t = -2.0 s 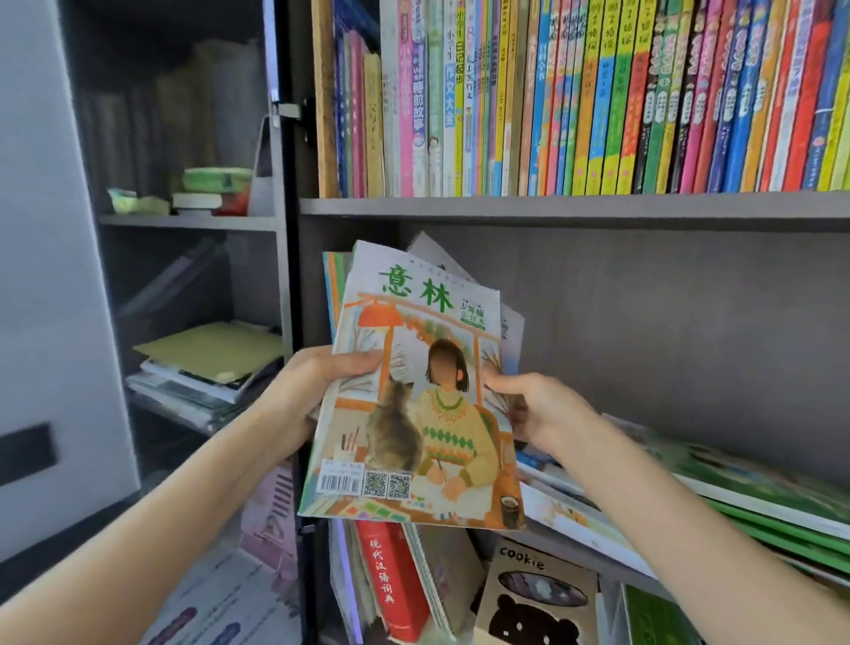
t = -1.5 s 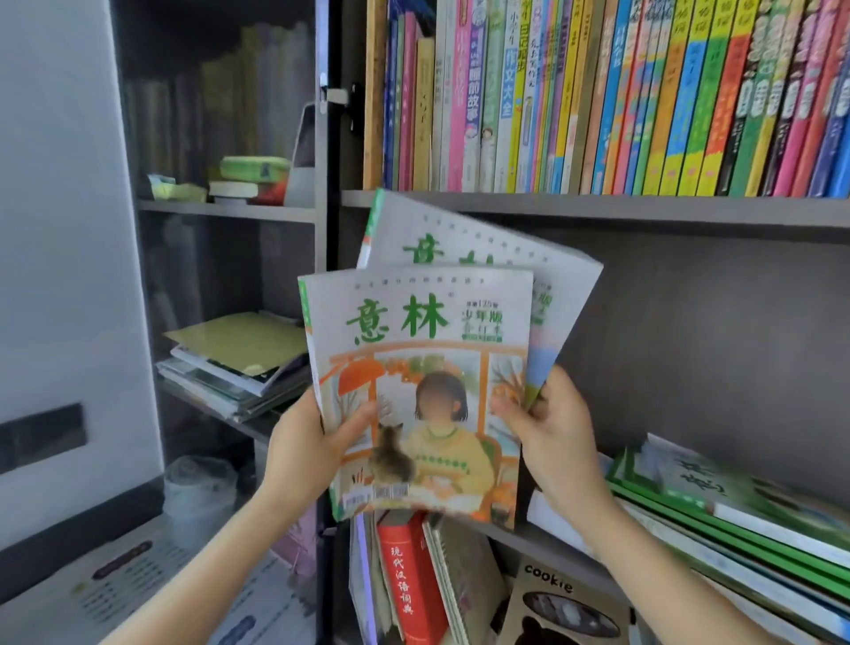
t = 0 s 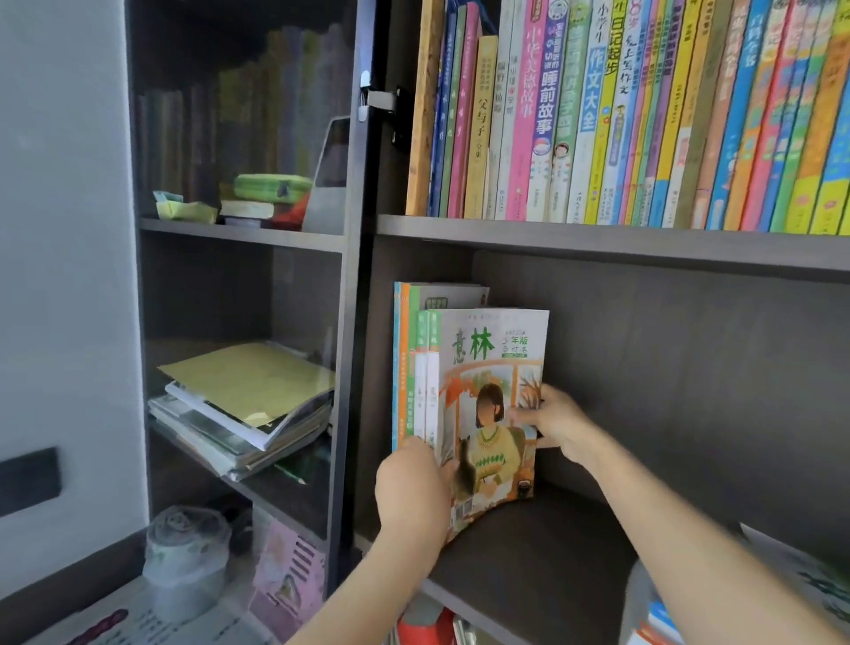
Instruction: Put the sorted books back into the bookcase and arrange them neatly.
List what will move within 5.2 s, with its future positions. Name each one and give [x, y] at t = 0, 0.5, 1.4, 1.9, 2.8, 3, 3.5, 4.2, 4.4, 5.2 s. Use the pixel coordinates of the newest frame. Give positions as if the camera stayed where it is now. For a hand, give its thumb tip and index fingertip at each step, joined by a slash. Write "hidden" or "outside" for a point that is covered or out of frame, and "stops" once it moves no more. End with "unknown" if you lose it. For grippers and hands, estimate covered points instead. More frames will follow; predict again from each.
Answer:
pair of magazines with girl and cat cover: [478, 412] [461, 413] [461, 397] stops
orange-spined magazine with bicycle cover: [643, 636] [643, 636] [643, 636] [643, 636] outside outside outside [556, 430] [539, 373] [483, 397]
blue-spined magazine: [657, 609] [657, 609] [657, 609] [657, 609] outside outside [793, 603] outside stops
left hand: [452, 451]/[419, 453] [419, 504]/[434, 475] [484, 492]/[461, 522] [650, 590]/[624, 628] outside outside/[665, 626] [700, 576]/[725, 565] [545, 434]/[559, 381] [529, 385]/[527, 316] [447, 320]/[452, 298]
right hand: [505, 414]/[508, 398] [436, 439]/[465, 426] [517, 485]/[512, 468] outside outside outside outside [504, 539]/[556, 461] [488, 468]/[551, 409] [429, 470]/[475, 404]

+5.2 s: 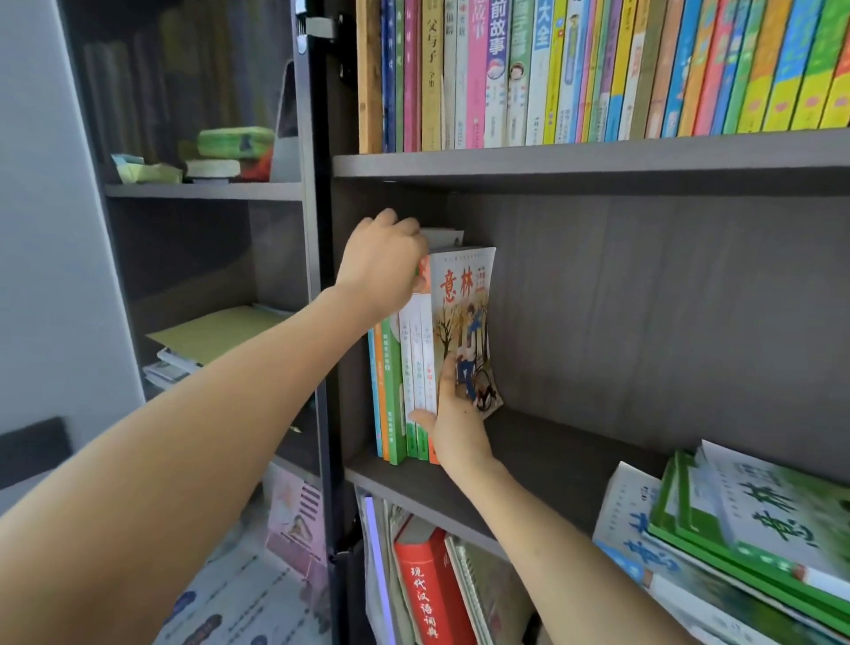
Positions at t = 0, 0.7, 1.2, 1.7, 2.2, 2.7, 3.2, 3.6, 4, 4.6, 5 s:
orange-spined magazine with bicycle cover: [461, 339] [437, 338] stops
green magazine with two children on cover: [784, 519] [784, 519] [784, 519] [784, 519] [784, 519] [784, 519] outside outside [667, 464] [505, 331] [482, 352]
blue-spined magazine: [677, 572] [677, 572] [750, 627] [755, 619] outside stops
left hand: [416, 263]/[420, 242] [653, 518]/[653, 515] [622, 611]/[683, 526] [630, 607]/[627, 608] outside outside/[823, 533] [786, 576]/[773, 517] [706, 437]/[659, 488] [685, 446]/[655, 428] [502, 375]/[486, 352] [451, 375]/[442, 363]
right hand: [413, 410]/[453, 346] outside outside outside outside outside outside outside outside/[789, 608] [470, 451]/[520, 370] [454, 441]/[470, 400]

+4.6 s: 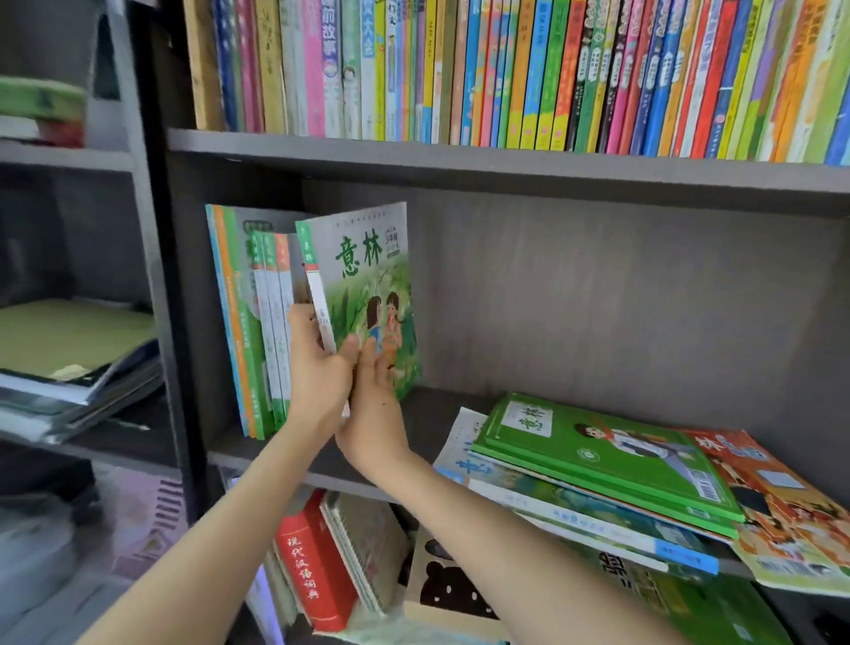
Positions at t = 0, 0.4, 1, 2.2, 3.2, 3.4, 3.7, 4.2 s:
green magazine with two children on cover: [361, 306] [332, 327] [321, 311] [310, 339] stops
blue-spined magazine: [564, 503] [564, 503] [564, 503] [534, 492] [419, 340] [369, 325] [343, 310] [335, 320]
left hand: [353, 338]/[337, 317] [310, 344]/[300, 334] [307, 346]/[281, 360] [441, 450]/[427, 506] [427, 359]/[425, 281] [423, 337]/[377, 288] [351, 330]/[351, 295] [320, 284]/[294, 308]
right hand: [331, 411]/[373, 335] [319, 407]/[333, 370] [291, 419]/[326, 339] [570, 534]/[566, 489] [437, 400]/[434, 418] [374, 399]/[377, 400] [334, 391]/[361, 358] [312, 417]/[339, 354]

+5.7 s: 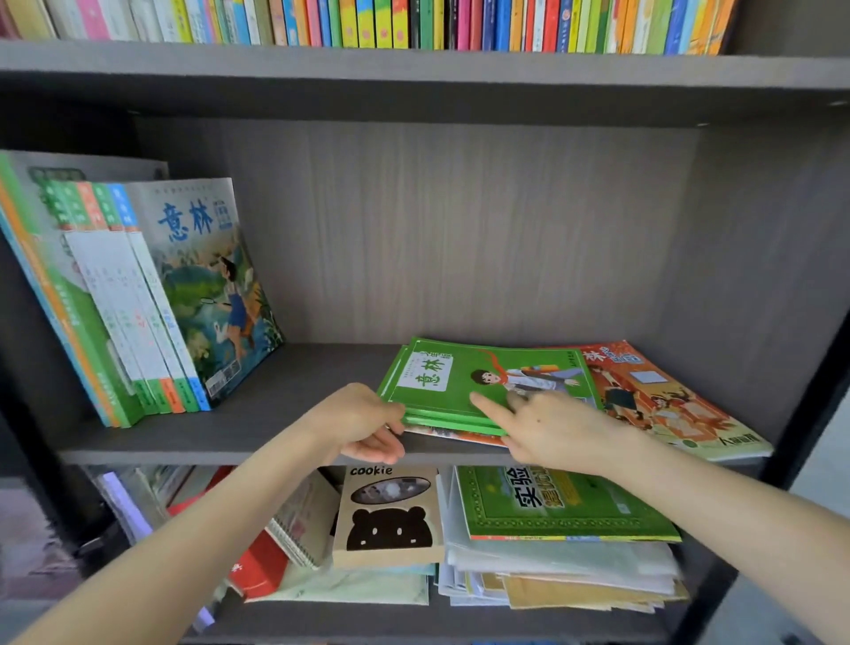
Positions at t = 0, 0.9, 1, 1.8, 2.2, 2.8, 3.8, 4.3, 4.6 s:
bright green books with schoolboy cover: [491, 386] [372, 228] [335, 253] [211, 282] [213, 282] [194, 282] stops
pair of thin red-orange magazines: [671, 402] [671, 402] [671, 402] [671, 402] [671, 402] [546, 398] [451, 424] [454, 415] [440, 334]
left hand: [401, 409]/[401, 434] [357, 282]/[337, 232] [317, 282]/[297, 240] [176, 228]/[117, 197] [168, 219]/[157, 167] [381, 371]/[360, 357] [365, 435]/[371, 441] [402, 453]/[409, 441] [367, 386]/[371, 370]
right hand: [501, 427]/[470, 382] [337, 355]/[341, 333] [294, 350]/[307, 319] [196, 375]/[218, 305] [197, 394]/[217, 308] [538, 415]/[563, 363] [469, 466]/[446, 444] [503, 416]/[495, 363] [501, 319]/[496, 291]

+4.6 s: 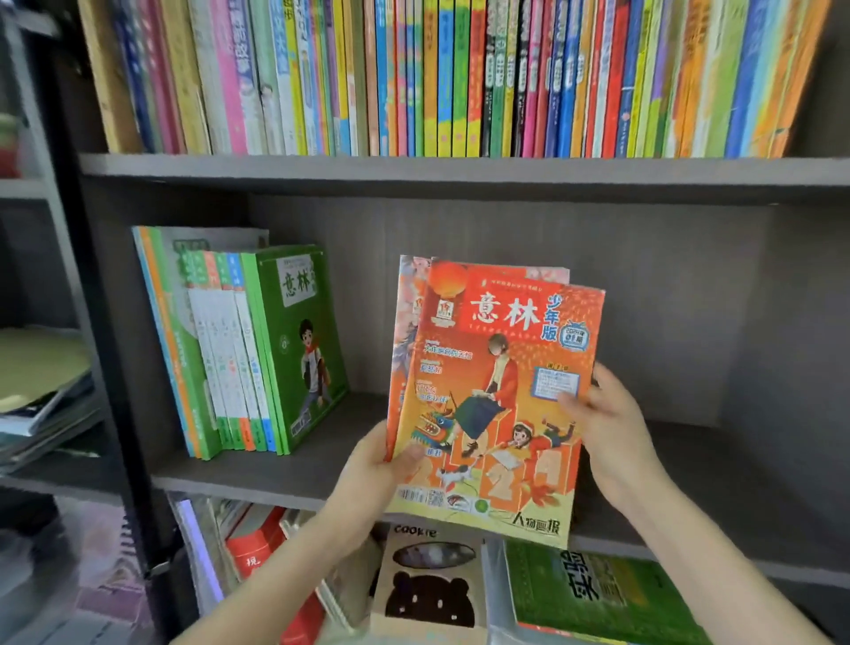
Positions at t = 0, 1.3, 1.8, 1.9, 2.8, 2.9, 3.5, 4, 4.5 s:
pair of thin red-orange magazines: [494, 399] [316, 329] [307, 332] [306, 329] [321, 399] stops
left hand: [420, 443]/[425, 427] [306, 359]/[302, 371] [274, 351]/[267, 368] [276, 347]/[264, 367] [413, 444]/[406, 458] [405, 476]/[403, 483] outside outside unknown
right hand: [556, 387]/[552, 360] [301, 422]/[320, 376] [277, 428]/[303, 364] [281, 440]/[300, 377] [530, 555]/[506, 493] [499, 538]/[505, 492] [488, 518]/[498, 469] outside unknown

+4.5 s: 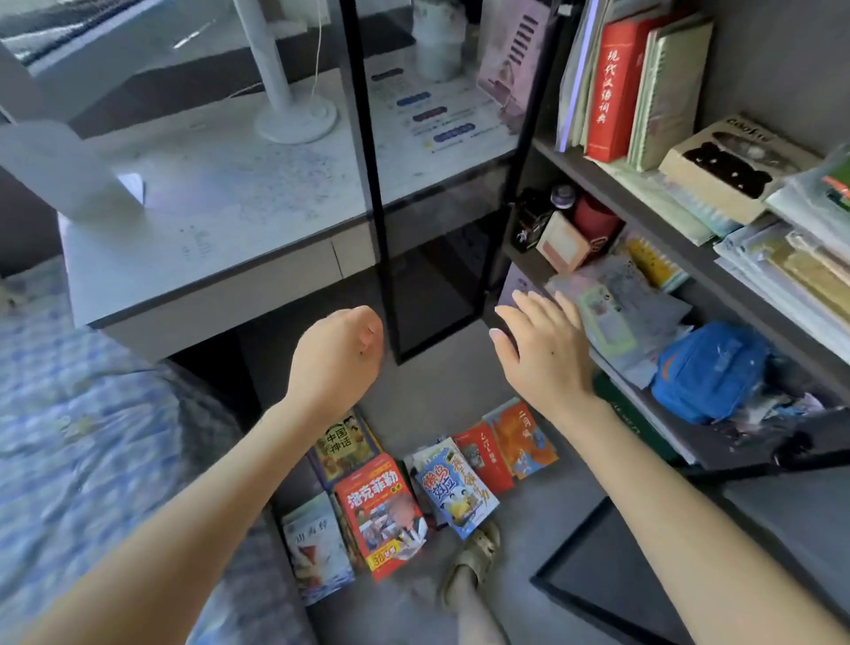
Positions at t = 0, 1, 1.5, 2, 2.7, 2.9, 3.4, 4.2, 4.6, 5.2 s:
book stack with blue and yellow mythology cover: [343, 446] [343, 446] [343, 446] [343, 443] [333, 415] [329, 410] [394, 277] outside outside outside
left hand: [363, 335]/[376, 331] [338, 522]/[341, 530] [326, 488]/[320, 496] [325, 449]/[323, 461] [319, 423]/[317, 421] [309, 418]/[315, 418] [332, 289]/[346, 267] outside outside outside
right hand: [500, 326]/[504, 318] [408, 483]/[414, 487] [382, 447]/[393, 444] [360, 443]/[365, 441] [356, 420]/[357, 421] [344, 396]/[344, 404] [425, 226]/[445, 241] outside outside outside

